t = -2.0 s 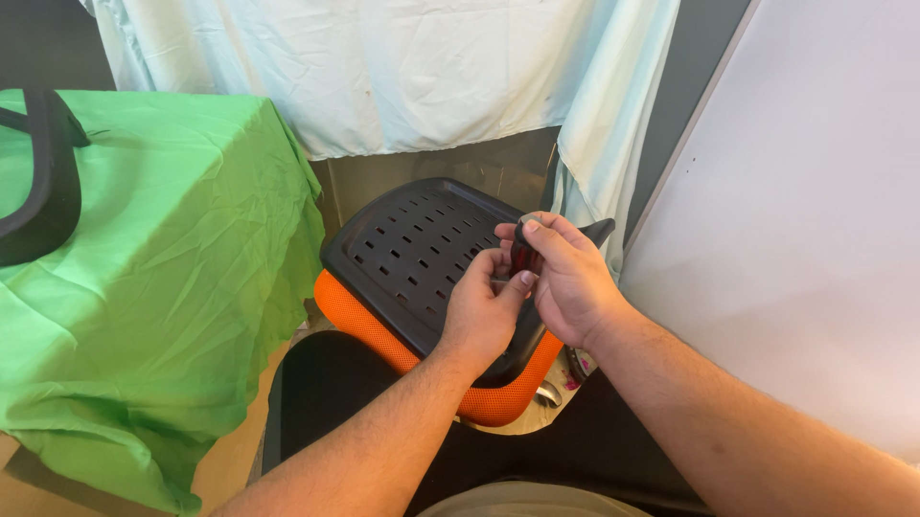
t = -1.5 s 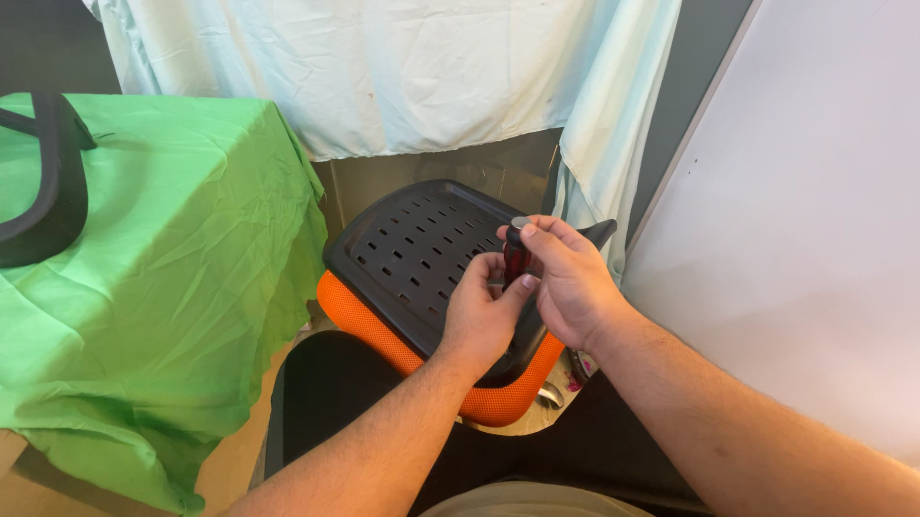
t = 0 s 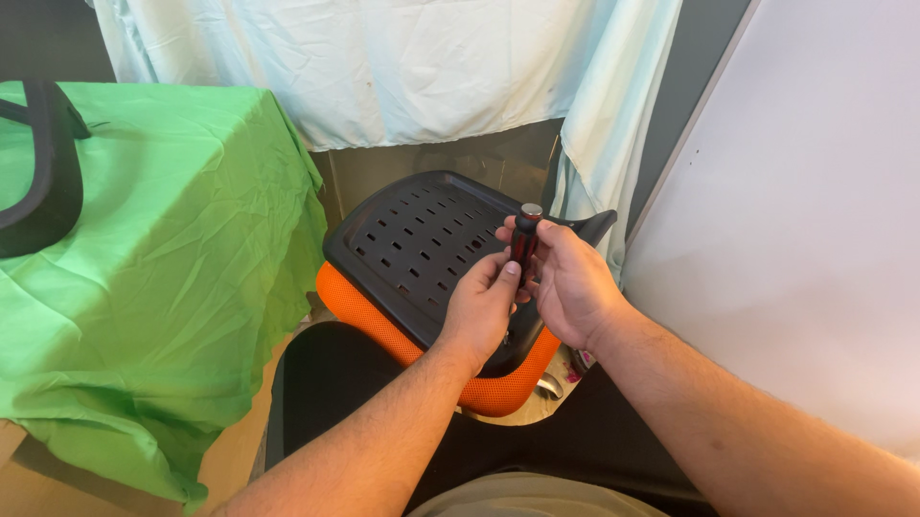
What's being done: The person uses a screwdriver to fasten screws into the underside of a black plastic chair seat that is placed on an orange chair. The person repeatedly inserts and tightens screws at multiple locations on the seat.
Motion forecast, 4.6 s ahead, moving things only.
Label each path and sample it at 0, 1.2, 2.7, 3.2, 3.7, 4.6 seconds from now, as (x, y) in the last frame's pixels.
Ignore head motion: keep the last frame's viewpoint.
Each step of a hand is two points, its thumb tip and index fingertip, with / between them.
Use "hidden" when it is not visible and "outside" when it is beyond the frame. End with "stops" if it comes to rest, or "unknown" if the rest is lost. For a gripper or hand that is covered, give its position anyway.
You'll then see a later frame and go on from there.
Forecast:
red and black screwdriver: (522, 250) (518, 252) (520, 261) (512, 266) stops
left hand: (515, 263)/(530, 263) (521, 270)/(522, 267) (521, 291)/(519, 290) (512, 336)/(501, 334) stops
right hand: (545, 224)/(514, 223) (534, 230)/(521, 230) (525, 232)/(525, 217) (524, 244)/(505, 200) (522, 248)/(514, 207) (528, 236)/(508, 197)

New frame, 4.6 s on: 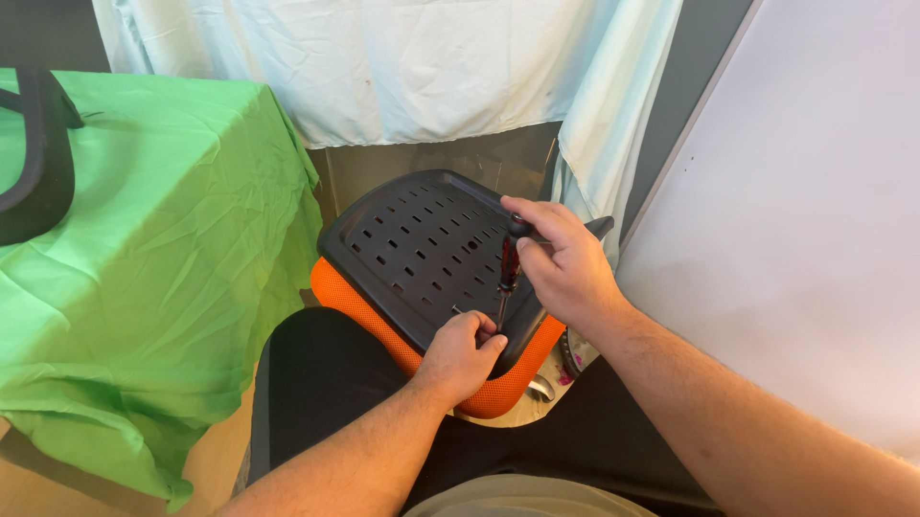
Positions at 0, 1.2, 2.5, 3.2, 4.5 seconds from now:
left hand: (502, 341)/(491, 334) (500, 339)/(496, 331) (501, 343)/(495, 335) (521, 282)/(521, 270) (510, 272)/(526, 269)
right hand: (525, 239)/(505, 199) (518, 243)/(514, 203) (520, 248)/(502, 204) (546, 231)/(513, 229) (544, 230)/(516, 229)

